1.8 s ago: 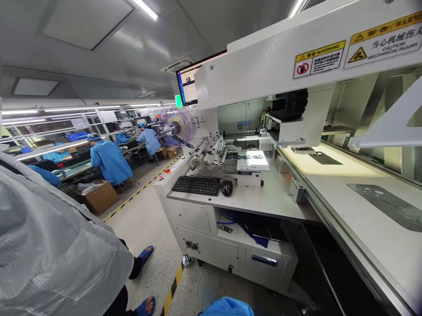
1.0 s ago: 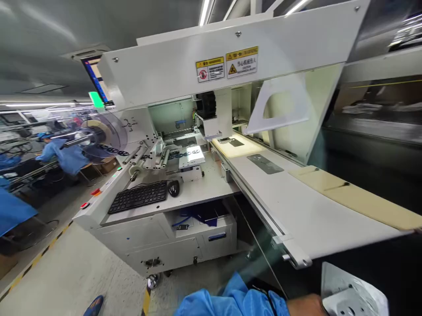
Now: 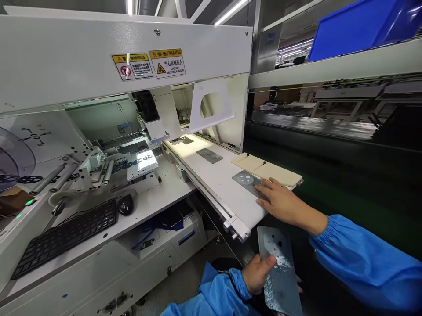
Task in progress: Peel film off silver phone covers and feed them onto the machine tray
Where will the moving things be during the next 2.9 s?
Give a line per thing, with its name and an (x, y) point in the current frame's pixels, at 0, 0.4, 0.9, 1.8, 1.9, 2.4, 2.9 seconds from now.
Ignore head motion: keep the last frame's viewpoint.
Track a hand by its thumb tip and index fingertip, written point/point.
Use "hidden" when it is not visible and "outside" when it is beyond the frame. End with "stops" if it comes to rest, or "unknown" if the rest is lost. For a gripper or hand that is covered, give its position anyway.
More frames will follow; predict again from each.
bunch of clear protective films: (278, 268) (280, 270) (280, 270) (279, 269) (279, 268) (278, 269) (312, 270)
silver phone cover: (251, 183) (246, 181) (248, 179) (247, 179) stops
right hand: (255, 198)/(252, 186) (240, 205)/(241, 190) (239, 202)/(242, 186) (238, 202)/(241, 187) (238, 202)/(240, 186) (288, 248)/(286, 248) (337, 308)/(331, 274)

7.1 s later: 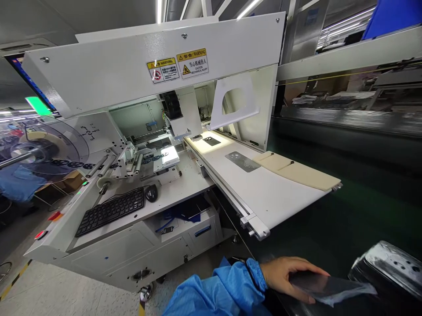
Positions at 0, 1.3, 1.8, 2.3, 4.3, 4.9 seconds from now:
bunch of clear protective films: (326, 288) (301, 254) (302, 255) hidden hidden (333, 285)
silver phone cover: hidden hidden hidden (286, 195) (269, 179) (269, 179)
left hand: outside/(328, 275) (310, 292)/(317, 260) (310, 291)/(317, 261) unknown

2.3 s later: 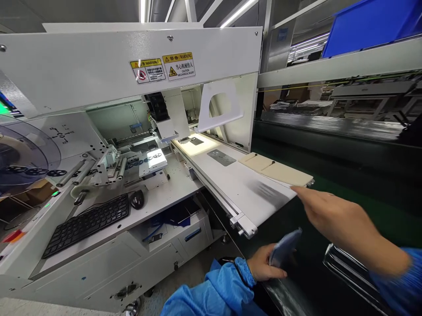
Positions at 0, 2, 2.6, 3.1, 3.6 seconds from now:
bunch of clear protective films: hidden hidden (311, 271) (312, 269) (317, 262)
silver phone cover: (270, 192) (255, 178) stops
silver phone cover: (373, 253) (373, 253) (373, 253) (373, 253) (403, 305)
right hand: (306, 200)/(289, 191) (326, 257)/(314, 262) (347, 261)/(333, 258) (348, 254)/(336, 253) (352, 244)/(342, 247)

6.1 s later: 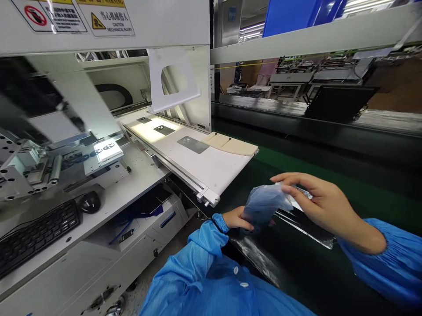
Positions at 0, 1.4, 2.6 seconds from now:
bunch of clear protective films: (264, 205) (261, 210) (254, 221)
silver phone cover: (303, 221) (309, 230) (277, 164)
left hand: (256, 232)/(269, 224) (261, 223)/(272, 227) (251, 224)/(265, 223)
right hand: (289, 182)/(285, 187) (273, 188)/(271, 194) (281, 169)/(275, 161)

